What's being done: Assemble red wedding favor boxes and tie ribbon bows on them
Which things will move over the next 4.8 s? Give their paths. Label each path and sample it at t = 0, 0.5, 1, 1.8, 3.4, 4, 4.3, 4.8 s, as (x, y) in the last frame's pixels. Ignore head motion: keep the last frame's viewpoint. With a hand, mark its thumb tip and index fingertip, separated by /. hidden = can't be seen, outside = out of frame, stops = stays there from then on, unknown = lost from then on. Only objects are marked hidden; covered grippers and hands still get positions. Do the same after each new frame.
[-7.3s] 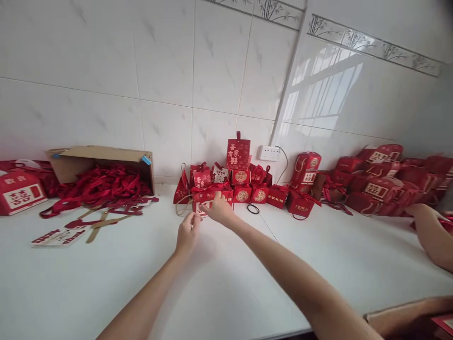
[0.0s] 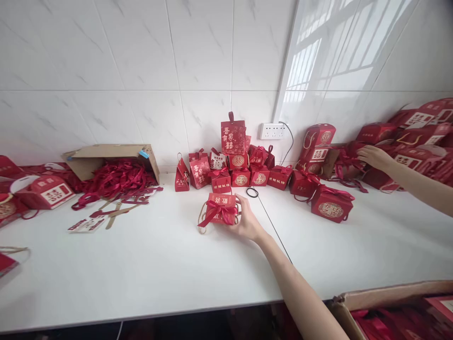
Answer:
red favor box with gold characters and gold cord: (222, 209) (221, 210) (224, 210) (220, 211) (227, 214) outside hidden hidden
right hand: (226, 225)/(233, 194) (225, 225)/(233, 196) (226, 226)/(236, 196) (227, 229)/(232, 196) (244, 200)/(226, 219) unknown

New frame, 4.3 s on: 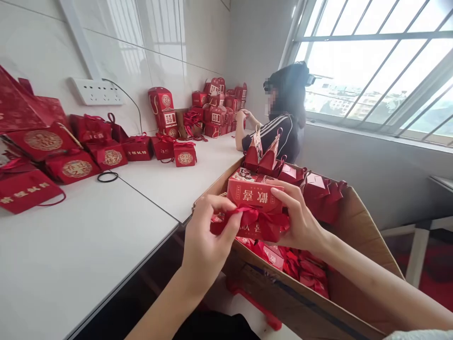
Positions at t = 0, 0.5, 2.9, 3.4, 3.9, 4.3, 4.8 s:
red favor box with gold characters and gold cord: (255, 208) (284, 199) hidden hidden hidden hidden hidden
red favor box with gold medallion and dark red bow: (23, 188) (23, 188) (23, 188) (23, 188) (23, 188) (6, 203) (8, 272)
left hand: (235, 213)/(232, 211) (262, 219)/(264, 216) (262, 242)/(254, 250) (233, 238)/(235, 235) outside/(3, 253) (5, 267)/(25, 257) outside
right hand: (257, 234)/(272, 188) (288, 217)/(298, 180) unknown

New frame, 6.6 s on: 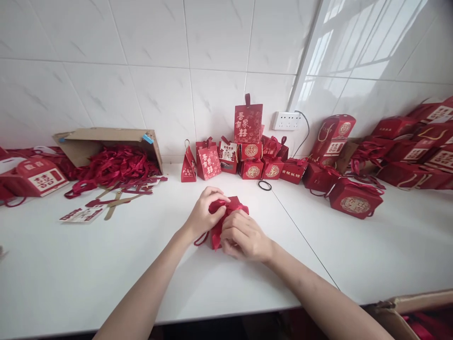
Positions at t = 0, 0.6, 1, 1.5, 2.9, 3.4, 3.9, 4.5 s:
red favor box with gold medallion and dark red bow: (226, 223) (224, 227) (230, 227) (228, 231) (228, 225) (231, 218) (231, 219) (250, 222)
left hand: (224, 209)/(229, 207) (225, 208)/(222, 214) (227, 208)/(224, 212) (228, 208)/(224, 212) (217, 199)/(212, 209) (215, 200)/(212, 210) (216, 200)/(213, 210) (236, 230)/(230, 237)
right hand: (226, 239)/(223, 246) (227, 243)/(227, 249) (245, 200)/(252, 216) (251, 222)/(254, 222) (236, 199)/(245, 208) (242, 196)/(248, 206) (246, 195)/(249, 204) (255, 246)/(270, 199)

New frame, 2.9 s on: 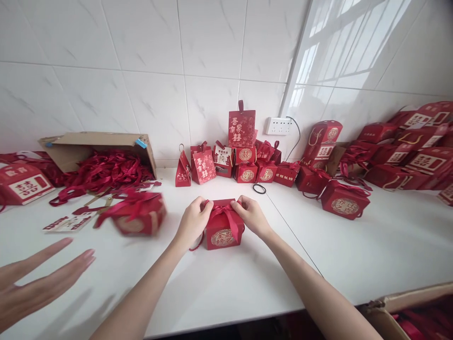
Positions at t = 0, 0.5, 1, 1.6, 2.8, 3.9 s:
red favor box with gold medallion and dark red bow: (224, 226) (227, 219) (226, 219) (249, 225) hidden hidden
left hand: (213, 200)/(208, 210) (210, 200)/(207, 211) (211, 201)/(208, 211) (231, 230)/(225, 238) unknown
right hand: (231, 199)/(240, 209) (237, 196)/(244, 207) (242, 196)/(245, 205) (250, 246)/(264, 199) unknown

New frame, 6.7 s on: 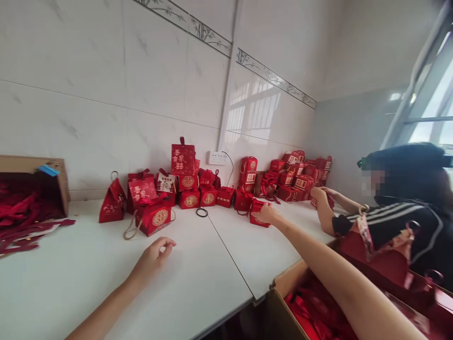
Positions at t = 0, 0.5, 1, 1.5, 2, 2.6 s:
red favor box with gold medallion and bright satin bow: hidden (252, 219) (172, 254) (162, 233) (172, 227) (173, 225)

